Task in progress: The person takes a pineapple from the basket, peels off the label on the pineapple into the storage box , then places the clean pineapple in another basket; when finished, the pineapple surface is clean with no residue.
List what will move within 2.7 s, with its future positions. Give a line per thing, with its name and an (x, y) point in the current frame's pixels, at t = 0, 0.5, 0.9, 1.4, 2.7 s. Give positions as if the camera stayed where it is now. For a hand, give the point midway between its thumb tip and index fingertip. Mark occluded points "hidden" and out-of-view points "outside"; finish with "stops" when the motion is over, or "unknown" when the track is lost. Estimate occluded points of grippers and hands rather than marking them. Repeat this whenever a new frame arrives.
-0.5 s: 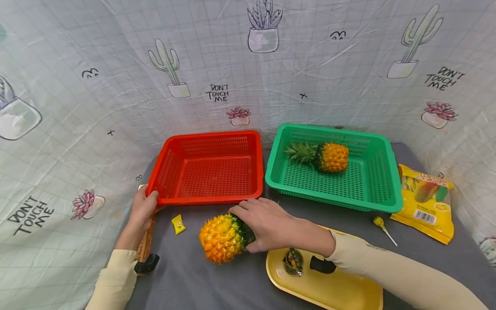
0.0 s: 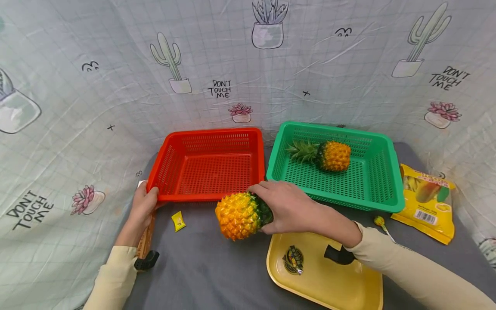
yellow-orange pineapple with green crown: (240, 216) (266, 181) (298, 157) (310, 159) (300, 173)
right hand: (253, 211) (278, 180) (308, 160) (320, 162) (311, 176)

